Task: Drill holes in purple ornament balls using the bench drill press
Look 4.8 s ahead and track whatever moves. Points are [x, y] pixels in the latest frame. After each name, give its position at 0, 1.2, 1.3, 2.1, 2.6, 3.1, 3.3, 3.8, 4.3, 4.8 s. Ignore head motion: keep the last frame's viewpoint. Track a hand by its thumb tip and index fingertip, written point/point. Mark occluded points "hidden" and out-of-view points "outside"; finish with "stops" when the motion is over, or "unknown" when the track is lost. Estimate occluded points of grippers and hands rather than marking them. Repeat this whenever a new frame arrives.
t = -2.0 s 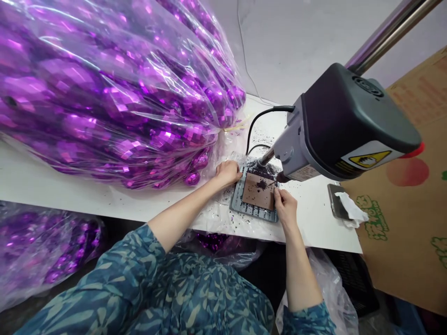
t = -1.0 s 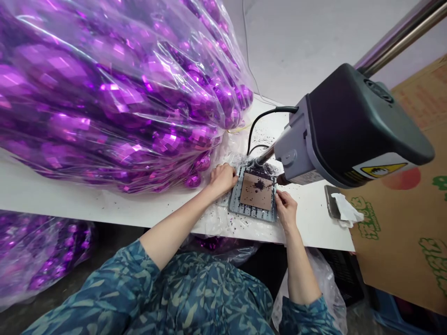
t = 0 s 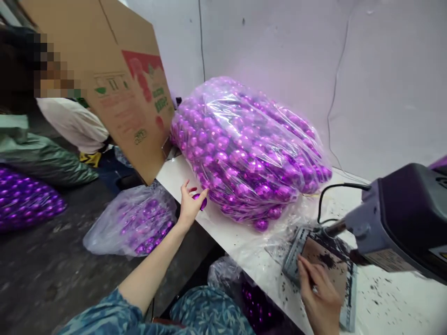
large plastic bag full of purple balls: [244, 154] [232, 131] [232, 130] [232, 137] [234, 137] [235, 158] stops
clear plastic collection bag: [241, 293] [241, 293] [241, 293] [241, 293] [241, 293] [241, 293] [241, 293] [241, 293] [256, 315] outside
purple faceted ornament ball: [201, 201] [214, 167] [215, 165] [213, 176] [211, 184] [207, 214] [221, 223] [245, 246] [268, 285] [259, 279]
left hand: [209, 190]/[192, 182] [220, 161]/[217, 156] [221, 160]/[218, 155] [217, 171]/[214, 167] [214, 176]/[209, 171] [209, 203]/[198, 194] [225, 213]/[215, 200] [253, 226]/[254, 232] [279, 276]/[275, 276] [267, 269]/[266, 272]

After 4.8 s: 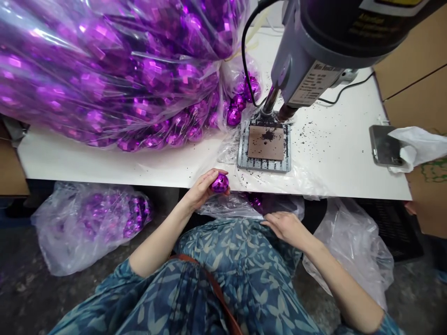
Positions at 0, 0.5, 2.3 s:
clear plastic collection bag: [248, 206] [248, 216] [251, 198]
left hand: [220, 172]/[226, 175] [223, 171]/[225, 173] [231, 203]/[229, 195]
right hand: [261, 230]/[265, 221] [297, 235]/[288, 230] [241, 210]/[245, 204]

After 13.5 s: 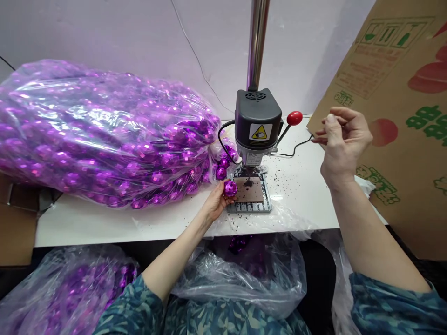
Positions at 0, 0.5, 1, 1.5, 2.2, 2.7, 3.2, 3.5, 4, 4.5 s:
drill press lever with red knob: [294, 118] [295, 118] [293, 119] [292, 119] [294, 152] [292, 164] [291, 174] [294, 162] [288, 139] [292, 137]
purple faceted ornament ball: [230, 189] [241, 181] [248, 185] [248, 187] [248, 186] [248, 186] [248, 185] [248, 185] [249, 253] hidden
left hand: [228, 180]/[231, 181] [243, 183]/[239, 174] [249, 191]/[246, 178] [252, 193]/[247, 179] [252, 193]/[246, 180] [251, 193]/[246, 180] [252, 193]/[246, 180] [252, 193]/[246, 180] [251, 264]/[255, 250] [223, 175]/[225, 167]
right hand: [324, 116]/[326, 111] [308, 83]/[293, 104] [302, 89]/[288, 107] [299, 70]/[284, 113] [300, 119]/[282, 136] [294, 147]/[281, 153] [290, 165]/[279, 166] [293, 146]/[280, 151] [308, 118]/[283, 129] [298, 111]/[281, 127]

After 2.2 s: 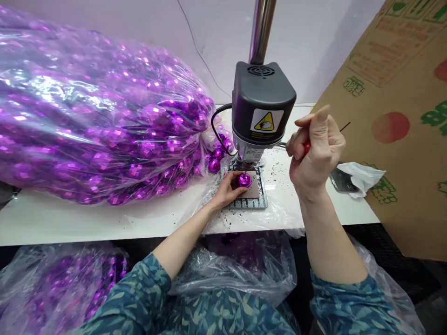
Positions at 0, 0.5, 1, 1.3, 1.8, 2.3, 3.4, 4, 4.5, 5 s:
drill press lever with red knob: [306, 149] [301, 163] [297, 174] [304, 161] [303, 134] [306, 130] [311, 132] [312, 127] [314, 128] [310, 141]
purple faceted ornament ball: [244, 181] [244, 180] [244, 180] [245, 180] [242, 252] hidden hidden hidden hidden hidden
purple faceted ornament ball: [214, 166] [214, 166] [214, 166] [214, 166] [214, 166] [213, 161] [228, 184] [238, 178] [246, 181] [245, 181]
left hand: [248, 189]/[242, 174] [247, 189]/[242, 174] [248, 189]/[242, 174] [248, 189]/[242, 174] [244, 264]/[249, 250] [216, 167]/[220, 159] [226, 175]/[228, 176] [239, 182]/[233, 170] [247, 189]/[242, 173] [249, 189]/[242, 174]
right hand: [326, 104]/[292, 127] [309, 143]/[290, 149] [299, 164]/[283, 164] [308, 142]/[288, 147] [349, 102]/[296, 118] [326, 93]/[292, 116] [331, 100]/[294, 120] [333, 89]/[292, 115] [333, 96]/[294, 117] [320, 111]/[290, 129]

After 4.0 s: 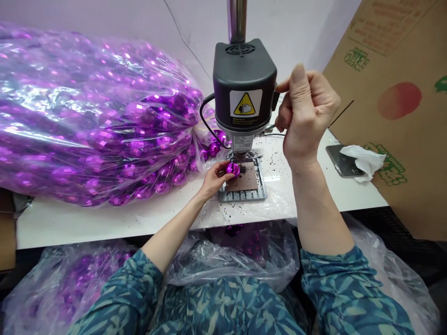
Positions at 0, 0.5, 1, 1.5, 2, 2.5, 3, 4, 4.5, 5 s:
drill press lever with red knob: [298, 105] [299, 105] [297, 121] [292, 152] [288, 162] [298, 108] stops
purple faceted ornament ball: [233, 170] [241, 173] [240, 172] [241, 171] [240, 172] [234, 192] [241, 234] hidden hidden hidden
purple faceted ornament ball: [214, 149] [214, 149] [214, 149] [214, 149] [214, 149] [214, 149] [212, 149] [227, 171] [227, 169] [223, 172]
left hand: [236, 174]/[230, 163] [245, 181]/[239, 165] [247, 180]/[239, 166] [247, 180]/[239, 166] [247, 181]/[239, 166] [243, 198]/[235, 185] [213, 163]/[221, 157] [230, 177]/[224, 162] [225, 165]/[224, 162] [219, 168]/[221, 163]
right hand: [313, 53]/[277, 94] [311, 61]/[280, 97] [302, 83]/[277, 111] [290, 138]/[277, 140] [281, 157]/[270, 156] [299, 67]/[281, 96] [308, 64]/[279, 99] [308, 65]/[279, 101] [313, 69]/[281, 101] [316, 63]/[280, 102]

